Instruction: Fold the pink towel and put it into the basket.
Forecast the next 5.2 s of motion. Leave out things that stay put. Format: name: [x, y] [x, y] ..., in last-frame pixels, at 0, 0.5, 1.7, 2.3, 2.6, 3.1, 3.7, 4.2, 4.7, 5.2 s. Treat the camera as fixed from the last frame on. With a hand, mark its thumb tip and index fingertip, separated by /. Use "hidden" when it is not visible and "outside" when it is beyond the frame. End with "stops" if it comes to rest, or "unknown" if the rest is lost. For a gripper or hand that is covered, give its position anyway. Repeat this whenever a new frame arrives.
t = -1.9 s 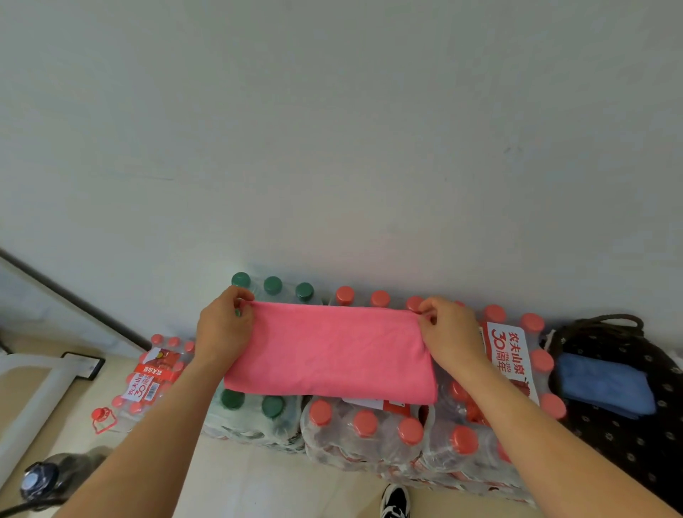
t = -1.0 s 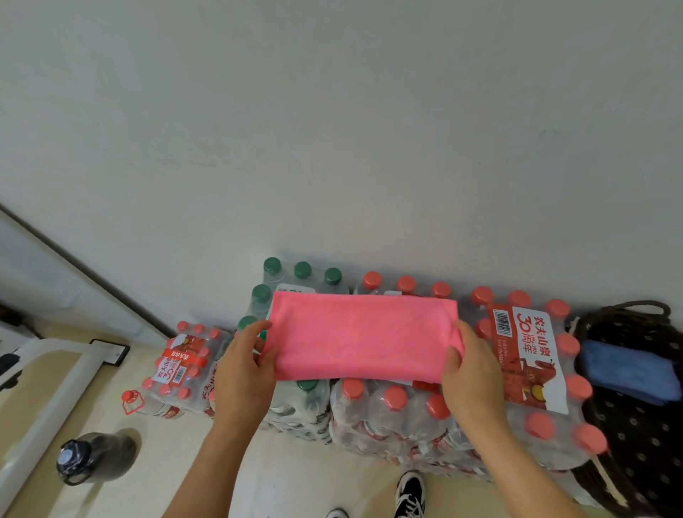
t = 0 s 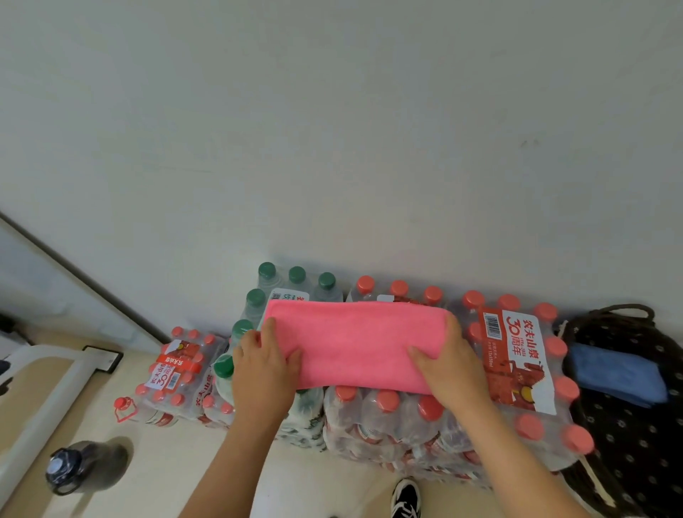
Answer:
pink towel: [357, 345] [362, 344] [387, 339] [447, 349] [445, 350] [448, 350] [456, 349] [451, 350] [446, 348] [503, 344]
left hand: [297, 352]/[272, 327] [295, 340]/[301, 315] [300, 316]/[302, 328] [373, 335]/[361, 322] [372, 346]/[354, 333] [379, 326]/[366, 330] [385, 327]/[378, 325] [354, 337]/[362, 305] [372, 332]/[365, 336] [485, 328]/[495, 293]
right hand: [411, 343]/[448, 309] [442, 337]/[454, 300] [472, 326]/[478, 344] [537, 369]/[546, 363] [523, 377]/[547, 368] [524, 371]/[538, 371] [540, 361]/[551, 372] [547, 381]/[566, 347] [423, 358]/[441, 335] [502, 352]/[494, 331]

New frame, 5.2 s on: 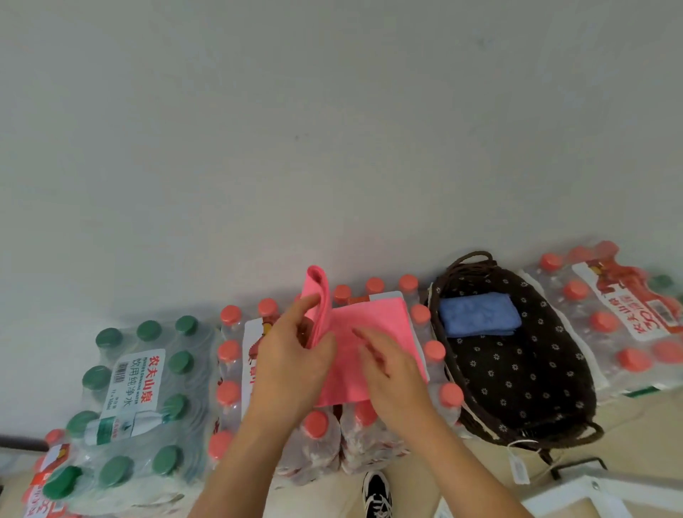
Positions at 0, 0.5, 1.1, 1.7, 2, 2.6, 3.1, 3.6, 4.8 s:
pink towel: [347, 342] [366, 343] [380, 343] [375, 352] [373, 360] [395, 302] [383, 347] [383, 348] [385, 337]
left hand: [328, 331]/[328, 292] [413, 387]/[414, 348] [382, 338]/[379, 313] [371, 330]/[356, 296] [364, 339]/[359, 310] [372, 293]/[386, 275] [372, 394]/[373, 388] [367, 388]/[379, 368] [359, 342]/[359, 317]
right hand: [362, 344]/[353, 324] [409, 323]/[417, 347] [404, 319]/[412, 296] [387, 343]/[407, 295] [388, 345]/[395, 323] [407, 285]/[404, 277] [427, 386]/[407, 375] [416, 365]/[404, 359] [410, 340]/[398, 322]

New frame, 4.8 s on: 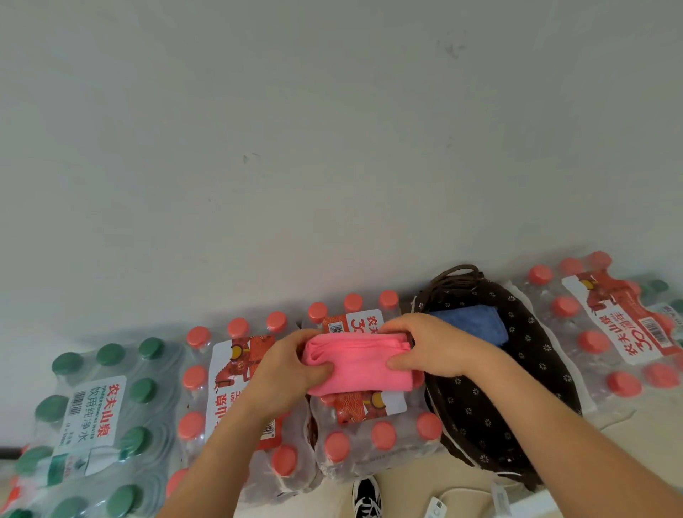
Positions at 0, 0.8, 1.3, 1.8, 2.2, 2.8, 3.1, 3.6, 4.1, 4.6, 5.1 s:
pink towel: [360, 363] [363, 385] [355, 418] [467, 460] [516, 375] [491, 361] [497, 359] [495, 356] [493, 365] [496, 364] [486, 366]
left hand: [331, 369]/[333, 341] [346, 387]/[317, 382] [348, 411]/[324, 383] [434, 434]/[413, 403] [480, 377]/[481, 346] [457, 380]/[453, 346] [462, 376]/[470, 358] [482, 379]/[485, 358] [482, 377]/[492, 363] [498, 368]/[500, 359] [468, 367]/[467, 359]
right hand: [386, 367]/[375, 345] [379, 382]/[397, 358] [381, 410]/[394, 374] [500, 443]/[489, 419] [522, 380]/[540, 385] [496, 373]/[503, 366] [495, 375]/[499, 369] [500, 364]/[510, 353] [546, 369]/[554, 340] [541, 368]/[540, 339] [486, 371]/[473, 347]

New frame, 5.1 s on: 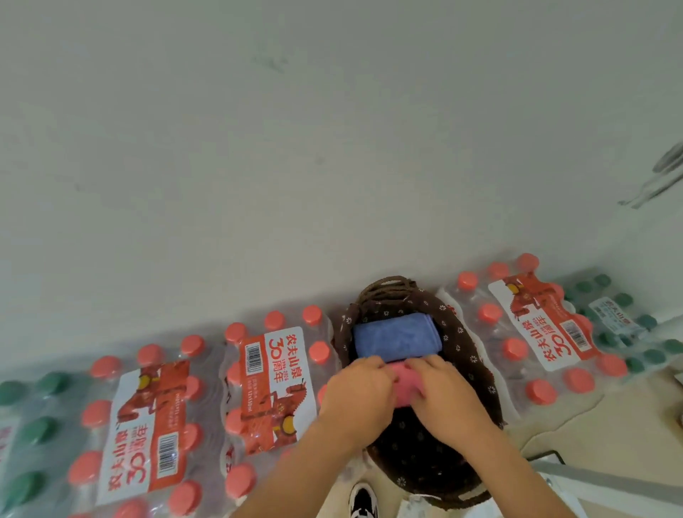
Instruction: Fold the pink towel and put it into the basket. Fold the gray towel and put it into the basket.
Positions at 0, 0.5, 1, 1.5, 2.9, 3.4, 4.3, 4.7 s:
gray towel: hidden hidden hidden hidden hidden hidden outside [2, 384]
left hand: [388, 383]/[392, 373] outside unknown
right hand: [411, 384]/[401, 359] [60, 505]/[46, 490] unknown

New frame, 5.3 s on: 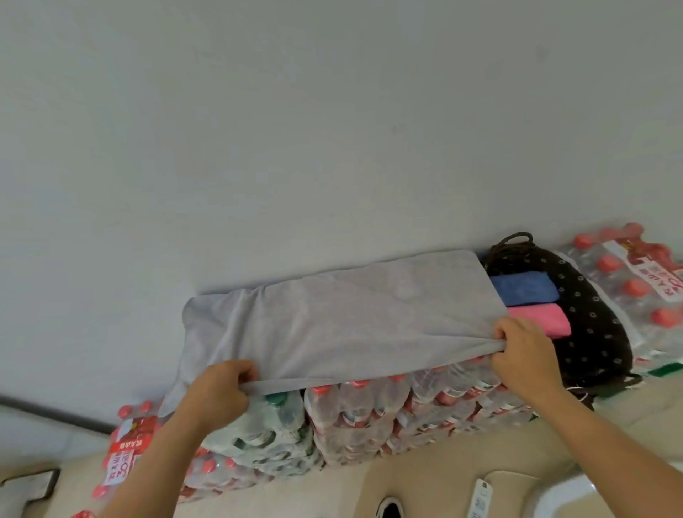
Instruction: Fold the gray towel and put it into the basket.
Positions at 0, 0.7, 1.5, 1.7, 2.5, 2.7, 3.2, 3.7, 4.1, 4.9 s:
gray towel: [341, 324] [345, 332] [399, 301] [396, 303] [341, 324] [303, 325] [256, 354] [248, 344] [256, 329] [449, 304]
left hand: [233, 401]/[247, 395] [428, 388]/[427, 375] [515, 371]/[512, 363] [537, 376]/[522, 367] [199, 386]/[188, 396] [188, 398]/[189, 405] [182, 434]/[186, 428] [176, 435]/[173, 436] [217, 396]/[206, 376] [510, 342]/[519, 320]
right hand: [502, 357]/[501, 348] [525, 334]/[531, 352] [479, 250]/[473, 248] [491, 255]/[486, 252] [266, 305]/[254, 299] [224, 315]/[195, 312] [199, 306]/[194, 311] [179, 288]/[196, 295] [236, 261]/[233, 247] [480, 259]/[471, 235]

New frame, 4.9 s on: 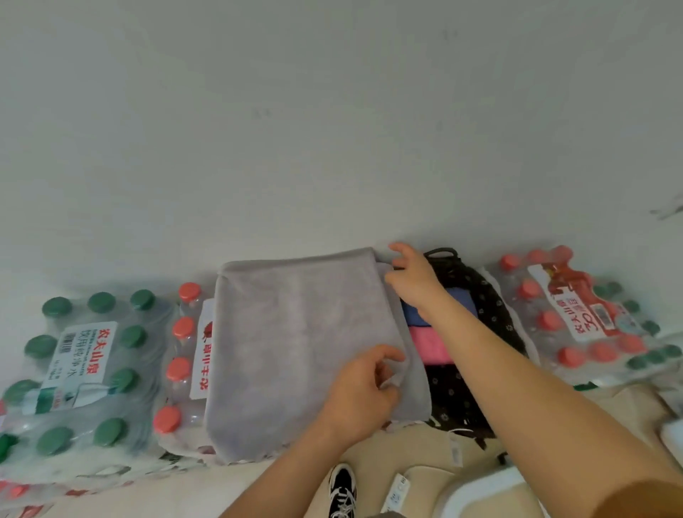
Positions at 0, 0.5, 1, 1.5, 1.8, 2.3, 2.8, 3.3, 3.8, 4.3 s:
gray towel: [307, 347] [311, 350] [319, 345] [298, 355] [298, 357] [300, 356] [313, 364] [319, 355] stops
left hand: [392, 385]/[406, 359] [407, 394]/[411, 380] [225, 367]/[211, 335] [214, 407]/[205, 357] [201, 324]/[193, 295] [211, 278]/[203, 288] [347, 276]/[360, 269] [369, 259]/[379, 262] [372, 267]/[372, 267] [372, 266]/[371, 268]
right hand: [388, 277]/[386, 246] [423, 380]/[415, 379] [384, 313]/[398, 288] [366, 336]/[368, 304] [375, 333]/[386, 295] [360, 276]/[368, 290] [355, 279]/[354, 283] [374, 273]/[374, 269] [378, 276]/[376, 278] [374, 321]/[388, 316]

